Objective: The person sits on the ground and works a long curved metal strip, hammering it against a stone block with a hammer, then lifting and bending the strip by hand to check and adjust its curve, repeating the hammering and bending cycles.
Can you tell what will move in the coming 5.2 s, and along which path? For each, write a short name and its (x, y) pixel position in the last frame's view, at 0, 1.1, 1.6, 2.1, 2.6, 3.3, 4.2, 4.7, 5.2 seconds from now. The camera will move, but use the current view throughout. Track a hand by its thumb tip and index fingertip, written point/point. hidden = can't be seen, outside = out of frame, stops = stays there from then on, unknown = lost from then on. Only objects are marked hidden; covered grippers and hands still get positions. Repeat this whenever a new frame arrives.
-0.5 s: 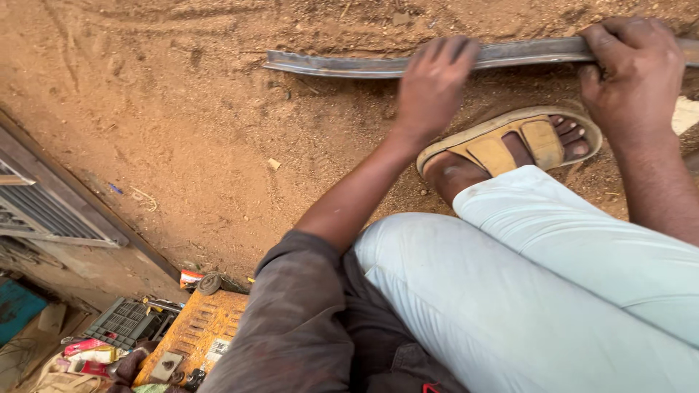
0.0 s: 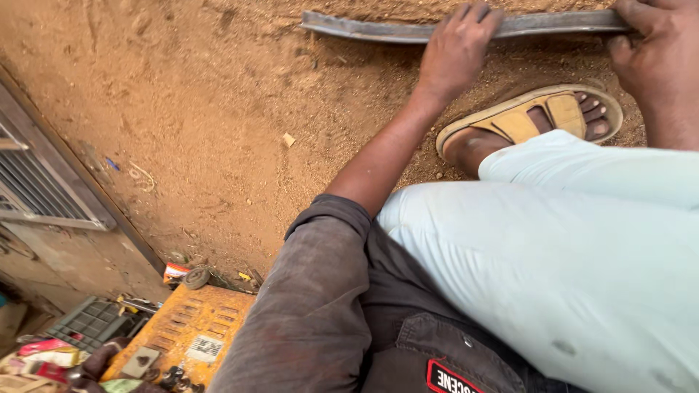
long curved metal strip: (535, 24) (514, 20) (496, 26) (504, 22) (517, 21) (524, 26) (526, 35) (516, 36) (524, 35)
left hand: (480, 25)/(497, 7) (406, 39)/(403, 13) (436, 35)/(441, 13) (385, 37)/(384, 12) (383, 33)/(386, 15) (375, 35)/(379, 15) (350, 42)/(354, 21) (332, 33)/(335, 18) (331, 37)/(333, 20)
right hand: (624, 34)/(622, 8) (625, 36)/(630, 27) unknown

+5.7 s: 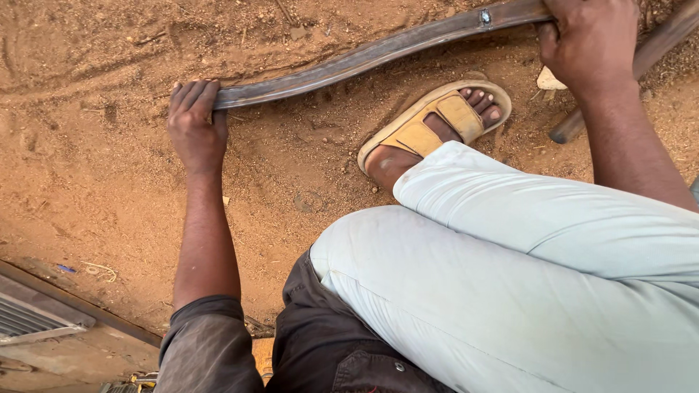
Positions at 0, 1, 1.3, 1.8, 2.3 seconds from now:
long curved metal strip: (421, 37) (396, 44) outside outside outside
left hand: (220, 95)/(217, 81) (222, 85)/(222, 70) outside (556, 44)/(557, 15) (488, 24)/(468, 60)
right hand: (564, 29)/(559, 19) (437, 36)/(415, 20) (536, 4)/outside outside outside

